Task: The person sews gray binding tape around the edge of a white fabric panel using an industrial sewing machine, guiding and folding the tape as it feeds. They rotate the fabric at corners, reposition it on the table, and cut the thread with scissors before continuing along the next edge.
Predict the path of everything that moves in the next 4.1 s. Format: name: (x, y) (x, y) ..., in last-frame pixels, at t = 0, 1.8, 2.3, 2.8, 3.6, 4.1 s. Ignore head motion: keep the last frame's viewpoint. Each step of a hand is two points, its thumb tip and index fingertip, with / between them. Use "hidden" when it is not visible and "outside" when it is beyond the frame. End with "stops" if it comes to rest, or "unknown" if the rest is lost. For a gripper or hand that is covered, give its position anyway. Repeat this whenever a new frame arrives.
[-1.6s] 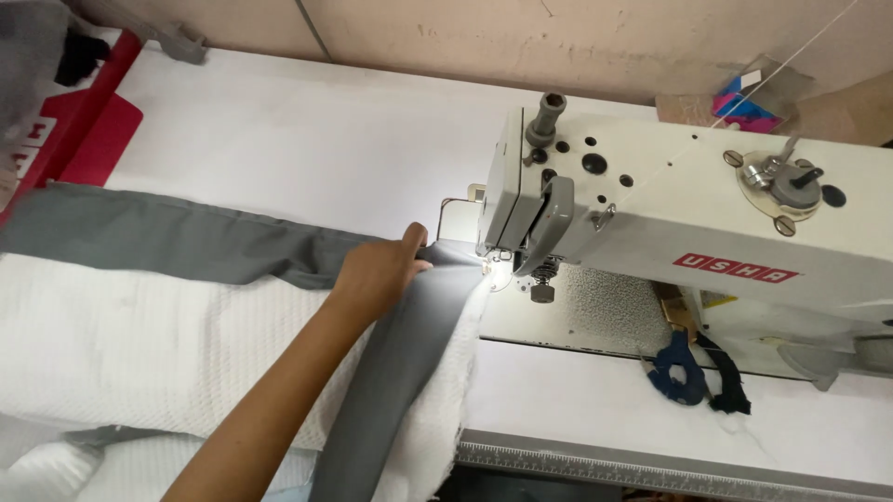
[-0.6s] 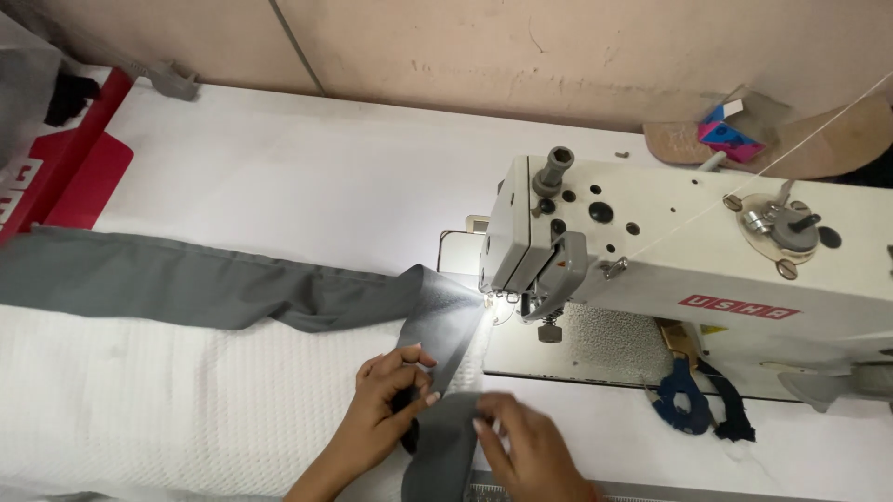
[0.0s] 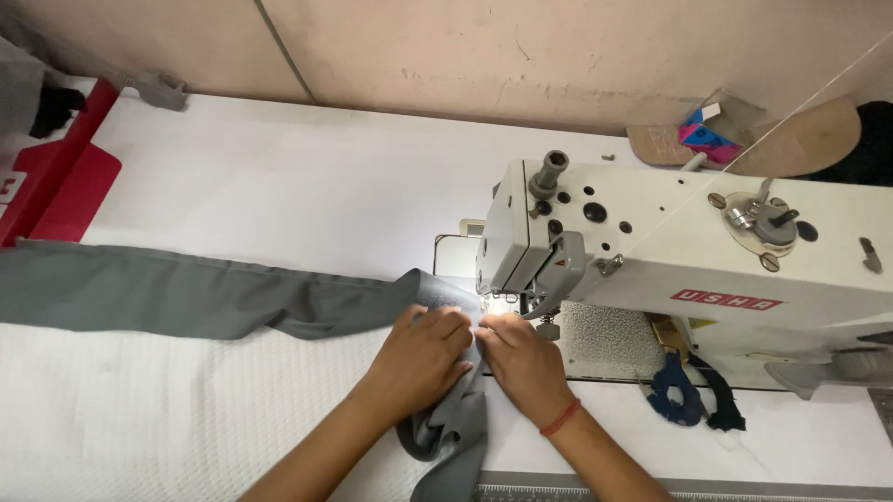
white textured fabric panel: (174, 416) (204, 472) (208, 467) (208, 449) (220, 444) (231, 423)
gray binding tape: (398, 298) (441, 333) (433, 324) (423, 316) (425, 312) (426, 297)
left hand: (463, 367)/(455, 348) (427, 419)/(441, 391) (488, 428)/(466, 388) (495, 428)/(469, 368) (494, 427)/(471, 365) (491, 402)/(469, 348)

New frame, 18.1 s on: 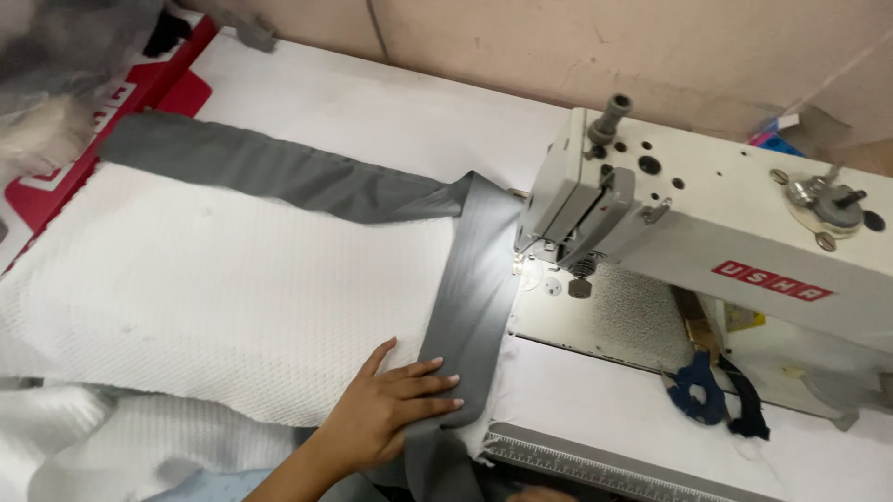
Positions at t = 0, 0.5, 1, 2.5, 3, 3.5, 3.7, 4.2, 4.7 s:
white textured fabric panel: (230, 300) (344, 285) (420, 274) (266, 337) (261, 331) (261, 347) (259, 345) (290, 335) (291, 331)
gray binding tape: (481, 230) (563, 273) (638, 313) (495, 269) (493, 264) (494, 264) (491, 261) (496, 255) (497, 251)

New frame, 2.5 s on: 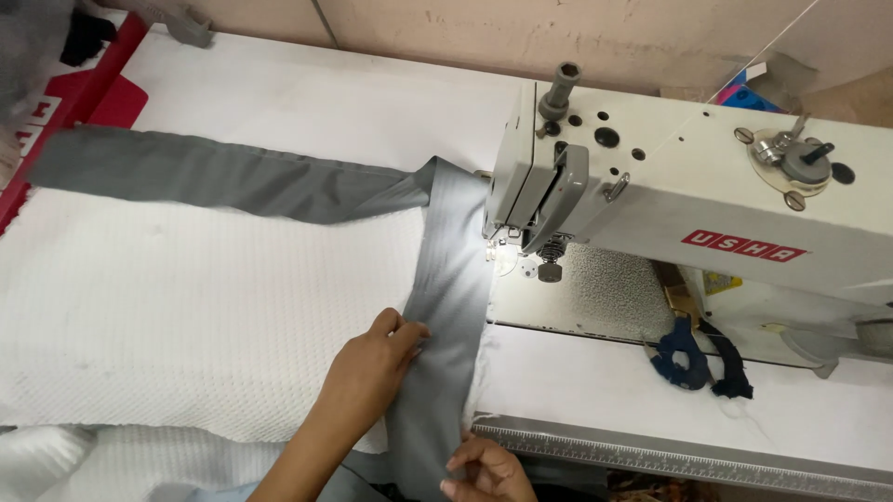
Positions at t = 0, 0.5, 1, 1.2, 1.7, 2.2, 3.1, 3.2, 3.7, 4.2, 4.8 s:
white textured fabric panel: (209, 314) (207, 310) (204, 324) (201, 322) (233, 307) (236, 304) (273, 275) (267, 279) (240, 297) (231, 280) (237, 284)
gray binding tape: (453, 216) (453, 213) (450, 210) (447, 207) (452, 201) (453, 197) (463, 160) (465, 155) (458, 175) (462, 177) (470, 191)
left hand: (415, 347)/(421, 331) (443, 360)/(436, 338) (492, 384)/(466, 304) (491, 386)/(461, 305) (494, 378)/(468, 298) (495, 376)/(468, 296) (500, 307)/(483, 234) (501, 298)/(481, 228) (408, 357)/(381, 299) (422, 427)/(450, 366) (436, 412)/(447, 368)
right hand: (449, 476)/(458, 456) (457, 490)/(440, 481) (551, 442)/(547, 428) (588, 419)/(590, 393) (585, 395)/(588, 375) (578, 395)/(583, 377) (578, 393)/(585, 376) (579, 395)/(585, 378) outside/(487, 464) outside (458, 426)/(449, 394)

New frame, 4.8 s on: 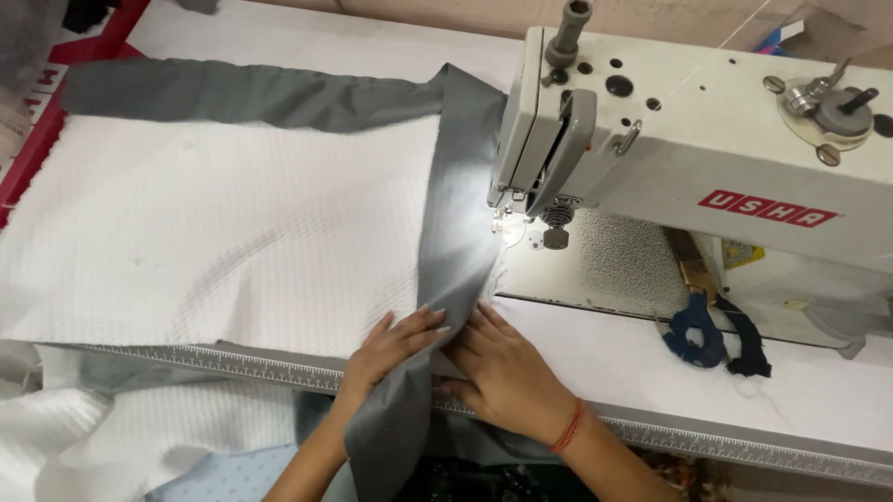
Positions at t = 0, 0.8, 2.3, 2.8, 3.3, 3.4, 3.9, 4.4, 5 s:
white textured fabric panel: (230, 237) (241, 228) (269, 225) (270, 224) (267, 229) stops
left hand: (428, 367)/(441, 326) (427, 370)/(446, 330) (432, 378)/(463, 361) (425, 385)/(460, 362) (428, 397)/(451, 372) (417, 393)/(448, 373) (481, 430)/(486, 375) (435, 381)/(452, 355) (453, 391)/(465, 363)
right hand: (451, 382)/(443, 352) (474, 335)/(478, 313) (482, 426)/(472, 407) (485, 389)/(489, 368) (485, 365)/(479, 348) (478, 372)/(469, 355) (471, 381)/(466, 363) (471, 388)/(482, 367) (465, 426)/(473, 387)

